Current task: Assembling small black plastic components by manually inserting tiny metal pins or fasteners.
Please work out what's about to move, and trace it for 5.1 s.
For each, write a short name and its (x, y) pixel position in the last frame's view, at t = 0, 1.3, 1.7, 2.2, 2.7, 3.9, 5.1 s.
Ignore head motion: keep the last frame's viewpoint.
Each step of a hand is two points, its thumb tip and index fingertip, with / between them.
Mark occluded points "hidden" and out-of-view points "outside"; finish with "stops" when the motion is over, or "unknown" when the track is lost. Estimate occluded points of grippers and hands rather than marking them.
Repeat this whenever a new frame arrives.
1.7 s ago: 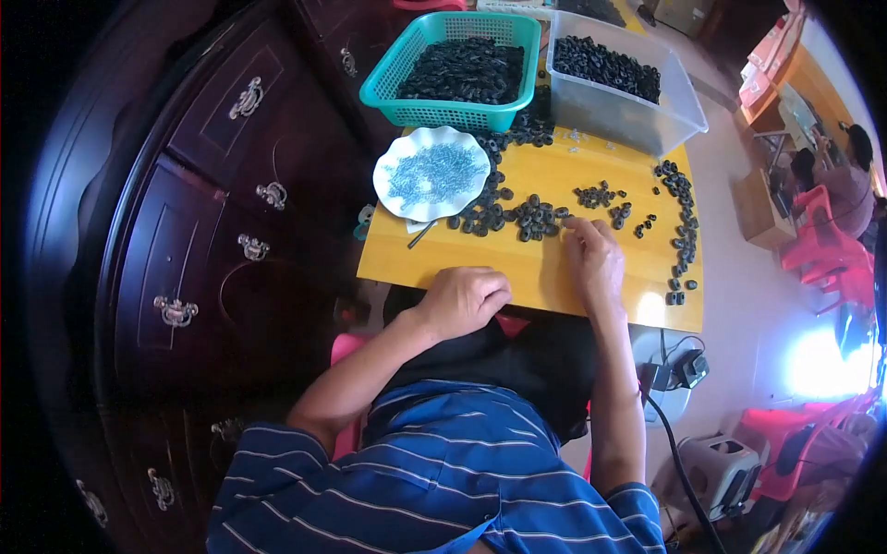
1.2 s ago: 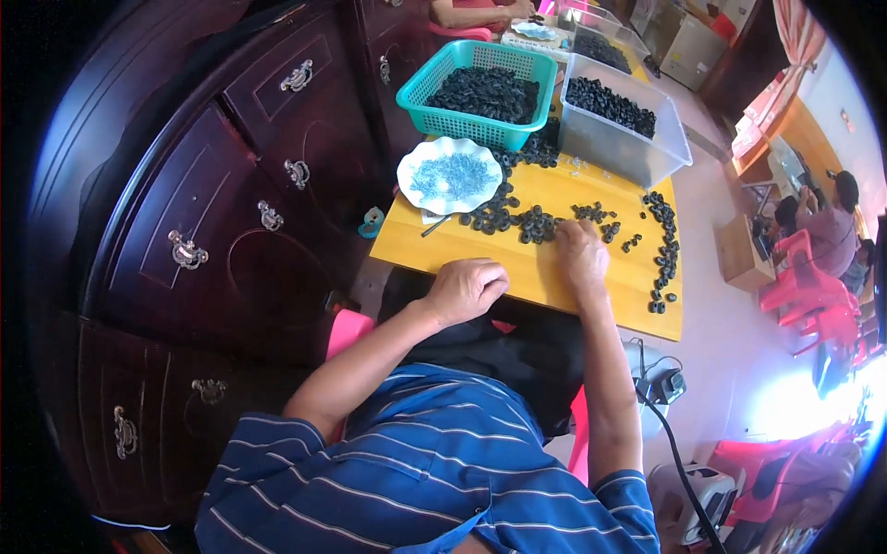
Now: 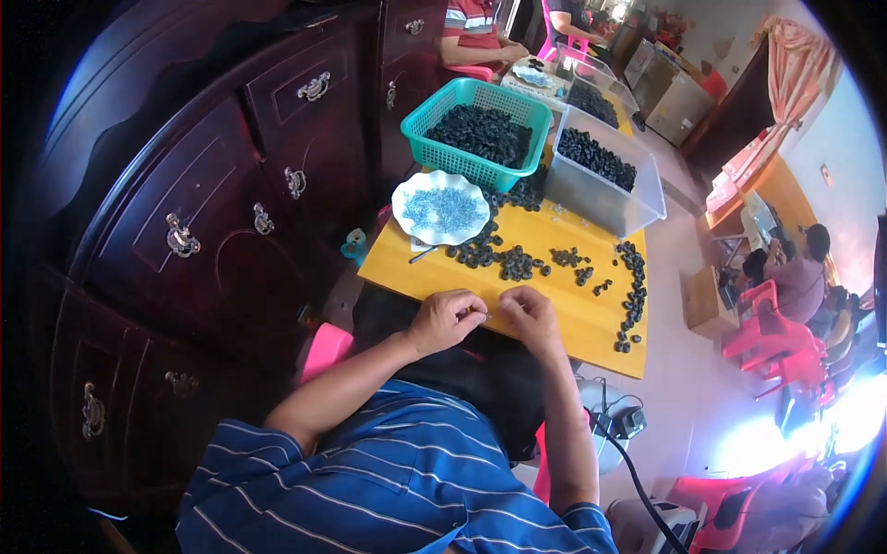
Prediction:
small black plastic insert: hidden (512, 302) (497, 308) (494, 307) (491, 302) (473, 300) (487, 303)
left hand: (481, 314)/(479, 313) (483, 302)/(482, 302) (482, 303)/(481, 305) (482, 305)/(481, 305) (488, 309)/(489, 300) stops
right hand: (506, 301)/(505, 302) (519, 298)/(518, 301) (504, 308)/(501, 307) (501, 307)/(498, 306) (498, 305)/(496, 305) (523, 279)/(527, 277) (507, 310)/(507, 303)

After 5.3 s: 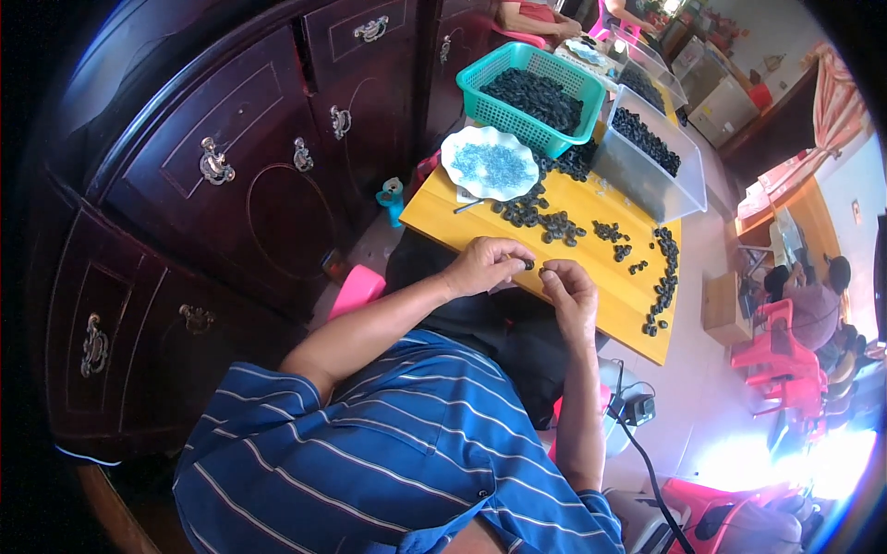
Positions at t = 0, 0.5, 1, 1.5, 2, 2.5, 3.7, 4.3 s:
black oval plastic shell: (543, 271) (538, 274) (534, 276) (530, 277) (529, 273) (528, 275) (524, 288) (534, 270)
left hand: (523, 267)/(529, 263) (524, 273)/(526, 268) (524, 274)/(527, 270) (523, 275)/(524, 272) (520, 271)/(521, 270) (521, 271)/(521, 270) (525, 277)/(527, 275) (536, 288)/(538, 257)
right hand: (547, 274)/(547, 268) (542, 277)/(543, 270) (540, 279)/(540, 273) (535, 281)/(535, 281) (530, 277)/(530, 278) (532, 281)/(533, 277) (531, 284)/(528, 279) (542, 275)/(532, 275)

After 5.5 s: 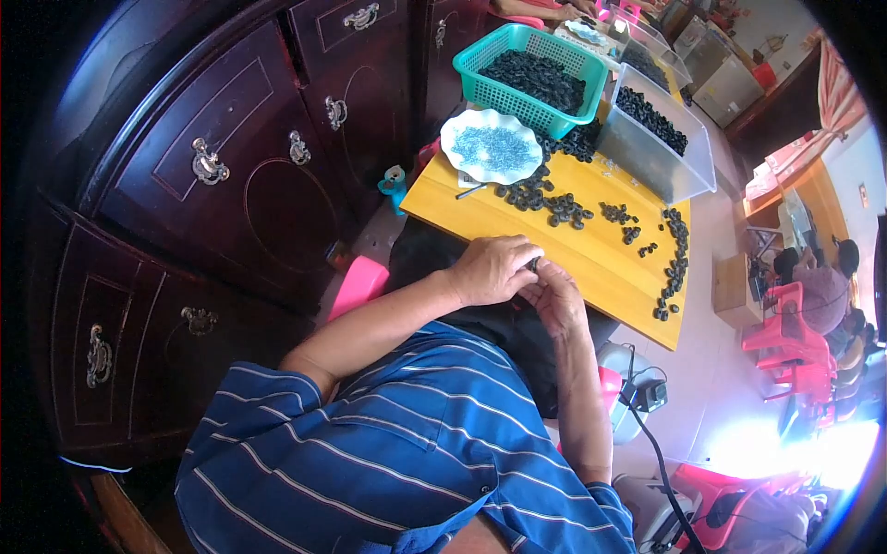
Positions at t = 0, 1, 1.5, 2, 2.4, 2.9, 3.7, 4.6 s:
left hand: (532, 273)/(536, 255) (530, 266)/(533, 251) (532, 269)/(539, 254) (543, 270)/(545, 260) (551, 103)/(558, 75) (572, 210)/(576, 206) (599, 181)/(598, 176) (612, 243)/(612, 236)
right hand: (544, 261)/(532, 263) (548, 266)/(531, 259) (544, 262)/(526, 268) (555, 267)/(533, 273) (546, 278)/(531, 272) (575, 248)/(572, 243) (575, 257)/(577, 251) (615, 248)/(598, 254)

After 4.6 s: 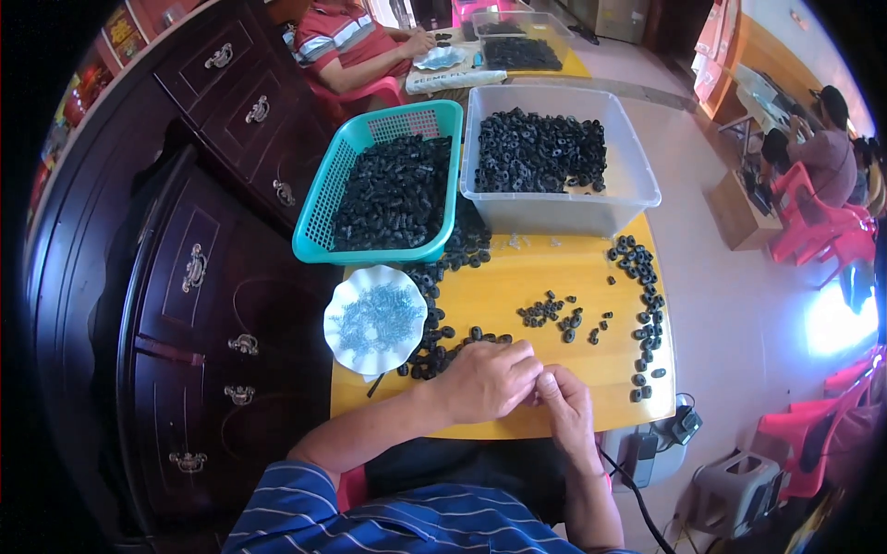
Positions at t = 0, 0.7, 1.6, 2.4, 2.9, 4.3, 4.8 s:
left hand: (533, 380)/(530, 373) (530, 380)/(528, 374) (526, 385)/(521, 380) (503, 385)/(492, 387) (504, 386)/(497, 385) (487, 382)/(481, 382) (480, 373)/(476, 372)
right hand: (544, 375)/(530, 385) (541, 378)/(529, 382) (538, 380)/(532, 386) (513, 392)/(513, 394) (515, 390)/(514, 391) (557, 365)/(544, 387) (609, 345)/(614, 346)

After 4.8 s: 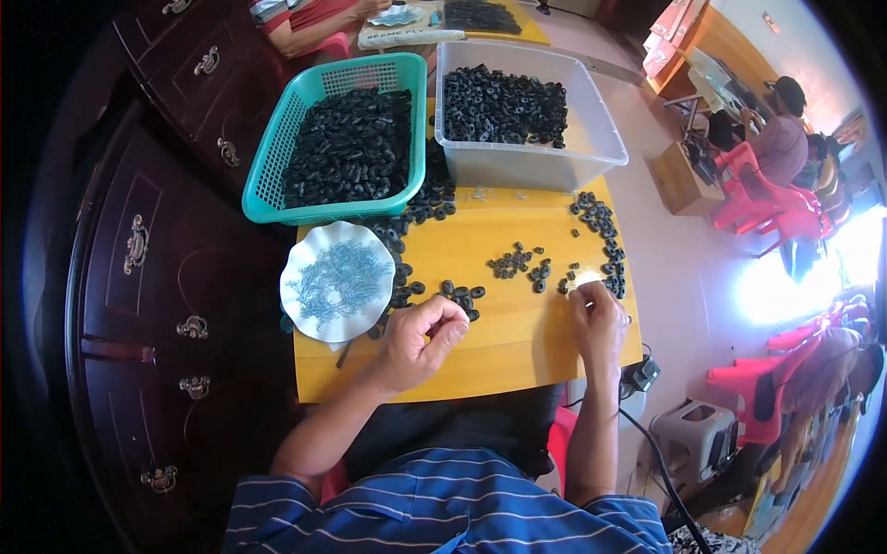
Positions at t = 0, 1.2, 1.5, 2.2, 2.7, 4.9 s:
black plastic cord lock: (563, 287) (554, 280) (538, 299) (499, 322) (496, 322) (509, 353)
left hand: (465, 326)/(459, 325) (468, 328)/(463, 330) (470, 322)/(470, 319) (490, 306)/(489, 308) (482, 306)/(480, 306) (527, 284)/(539, 273)
right hand: (579, 295)/(583, 295) (563, 281)/(562, 276) (549, 298)/(540, 292) (507, 323)/(494, 316) (505, 323)/(490, 316) (523, 343)/(501, 343)

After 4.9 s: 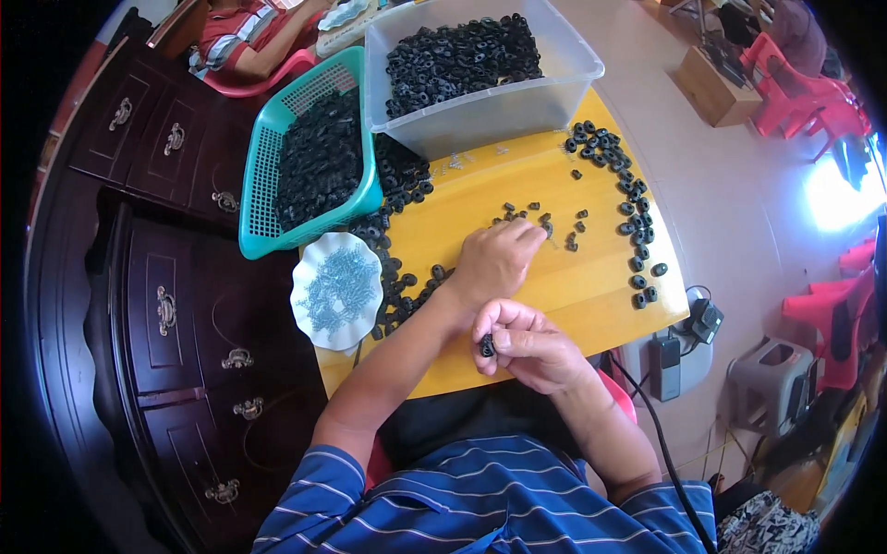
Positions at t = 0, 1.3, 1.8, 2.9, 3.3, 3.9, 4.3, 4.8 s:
black plastic cord lock: (486, 345) (469, 334) (468, 339) (475, 323) (470, 336) (464, 338) (468, 340) (426, 325)
left hand: (529, 250)/(541, 234) (444, 335)/(446, 327) (455, 346)/(454, 343) (473, 344)/(453, 306) (473, 342)/(457, 315) (474, 344)/(459, 320) (469, 341)/(459, 319) (431, 334)/(423, 319)
right hand: (501, 332)/(479, 333) (478, 329)/(469, 324) (478, 340)/(476, 333) (481, 327)/(470, 326) (483, 330)/(471, 331) unknown

